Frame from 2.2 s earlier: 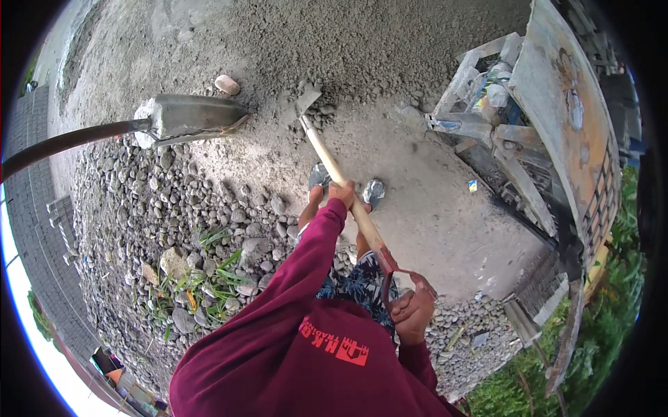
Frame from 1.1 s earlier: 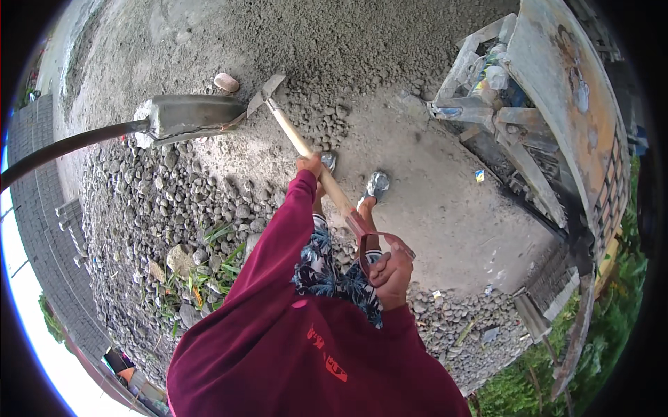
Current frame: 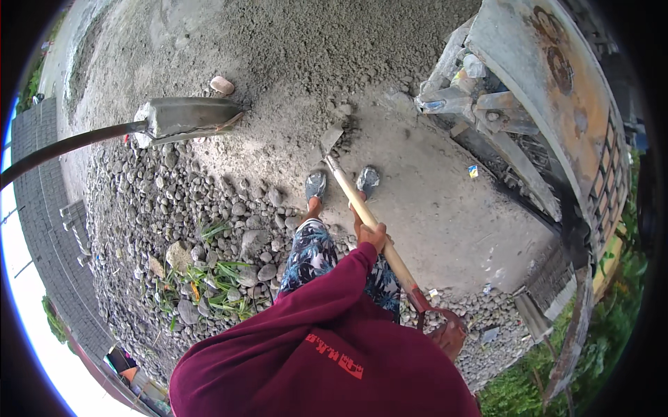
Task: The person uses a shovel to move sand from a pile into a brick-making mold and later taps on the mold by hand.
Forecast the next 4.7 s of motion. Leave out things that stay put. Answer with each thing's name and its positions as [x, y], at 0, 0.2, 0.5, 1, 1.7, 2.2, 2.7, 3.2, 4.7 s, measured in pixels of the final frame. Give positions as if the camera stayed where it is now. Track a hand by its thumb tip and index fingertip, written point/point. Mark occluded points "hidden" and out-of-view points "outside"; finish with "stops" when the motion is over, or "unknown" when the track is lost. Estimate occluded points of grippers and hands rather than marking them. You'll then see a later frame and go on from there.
wooden-shaft shovel with red grip: [366, 216] [358, 209] [375, 207] [364, 154] [318, 130] [330, 137] [331, 137] [322, 167] [332, 205]
left hand: [381, 226]/[370, 219] [370, 208]/[364, 207] [381, 214]/[379, 214] [372, 163]/[358, 154] [317, 148]/[309, 129] [338, 142]/[332, 125] [338, 145]/[329, 131] [327, 182]/[317, 167] [349, 196]/[339, 192]
right hand: [453, 322]/[444, 322] [439, 314]/[429, 321] [438, 321]/[426, 325] [346, 292]/[337, 289] [245, 257]/[238, 248] [269, 240]/[261, 235] [289, 256]/[286, 253] [292, 306]/[284, 300] [347, 329]/[339, 330]

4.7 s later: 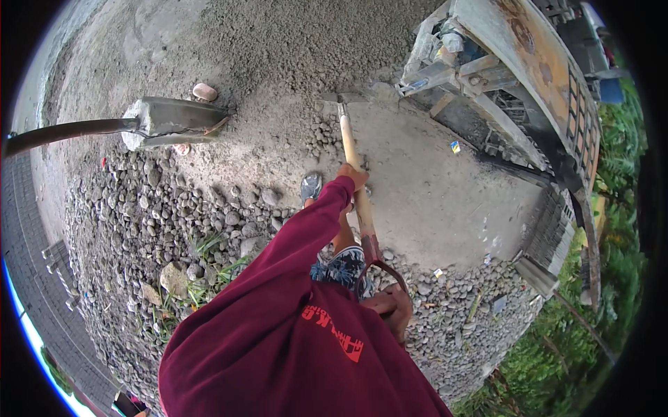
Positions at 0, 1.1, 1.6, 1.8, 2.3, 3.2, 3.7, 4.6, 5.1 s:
wooden-shaft shovel with red grip: [356, 174] [332, 221] [360, 206] [358, 217] [397, 198] [461, 209] [320, 194] [310, 267] [453, 276]
left hand: [365, 171]/[352, 171] [343, 213]/[339, 215] [374, 204]/[363, 204] [368, 213]/[357, 204] [387, 177]/[385, 181] [466, 205]/[466, 208] [306, 183]/[307, 184] [257, 243]/[259, 242] [426, 233]/[422, 232]
right hand: [401, 292]/[391, 297] [396, 310]/[396, 311] [401, 321]/[392, 328] [411, 326]/[398, 331] [458, 280]/[465, 257] [545, 257]/[544, 258] [432, 203]/[434, 205] [417, 285]/[426, 278] [483, 357]/[481, 352]

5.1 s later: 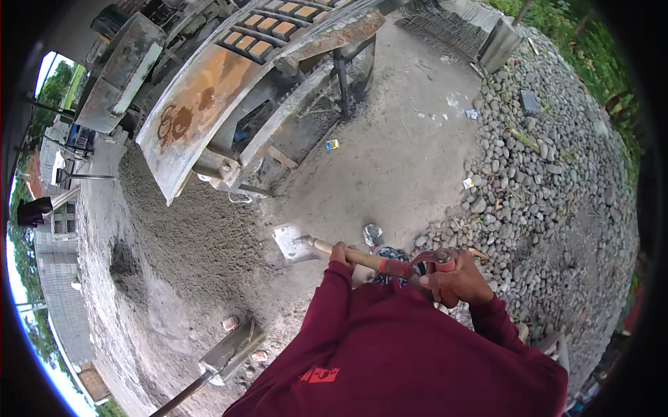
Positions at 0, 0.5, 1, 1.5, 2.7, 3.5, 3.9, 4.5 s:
wooden-shaft shovel with red grip: [353, 255] [373, 186] [347, 131] [350, 131] [351, 139] [348, 169] [379, 235] [424, 251]
left hand: [345, 242]/[346, 244] [364, 190]/[363, 193] [329, 138]/[326, 143] [337, 137]/[334, 139] [319, 136]/[315, 147] [340, 161]/[339, 163] [378, 231]/[375, 233] [426, 282]/[422, 280]
right hand: [425, 281]/[426, 274] [402, 231]/[405, 235] [333, 108]/[330, 119] [363, 133]/[362, 140] [375, 175]/[371, 179] [390, 212]/[389, 215] [435, 308]/[433, 309] [394, 389]/[391, 385]

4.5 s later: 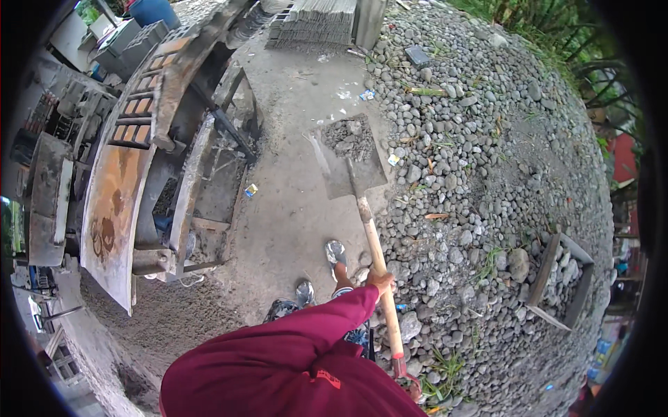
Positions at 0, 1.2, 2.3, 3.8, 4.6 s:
wooden-shaft shovel with red grip: [375, 248] [166, 399] [262, 329] [376, 83] outside
left hand: [392, 275]/[388, 275] [164, 385]/[170, 382] [272, 295]/[279, 296] [371, 101]/[371, 105] [283, 90]/[283, 96]
right hand: [423, 382]/[417, 380] [196, 385]/[199, 385] [274, 415]/[252, 388] [438, 77]/[429, 67] outside/[370, 0]

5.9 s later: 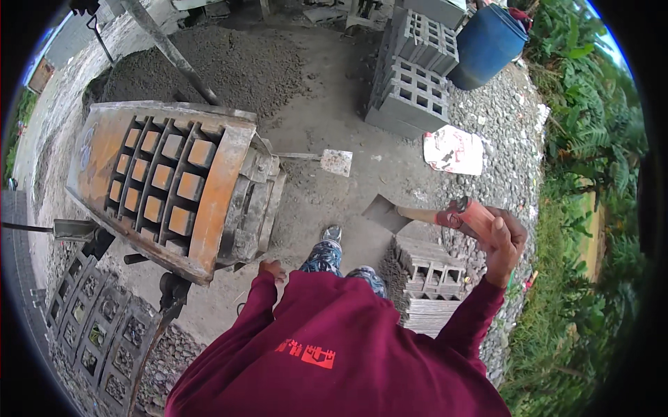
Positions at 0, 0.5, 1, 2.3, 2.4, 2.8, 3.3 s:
wooden-shaft shovel with red grip: [426, 216] [440, 97] [435, 76] hidden hidden hidden hidden
left hand: [277, 262]/[282, 263] [294, 196]/[297, 198] [355, 177]/[356, 182] [312, 110]/[314, 116] [316, 96]/[322, 98] [328, 53]/[329, 61] [330, 14]/[328, 23]
right hand: [500, 218]/[485, 213] [481, 79]/[483, 90] [470, 38]/[470, 45] [336, 14]/[337, 17] [336, 12]/[337, 15] [326, 4]/[327, 8] [313, 7]/[314, 11]

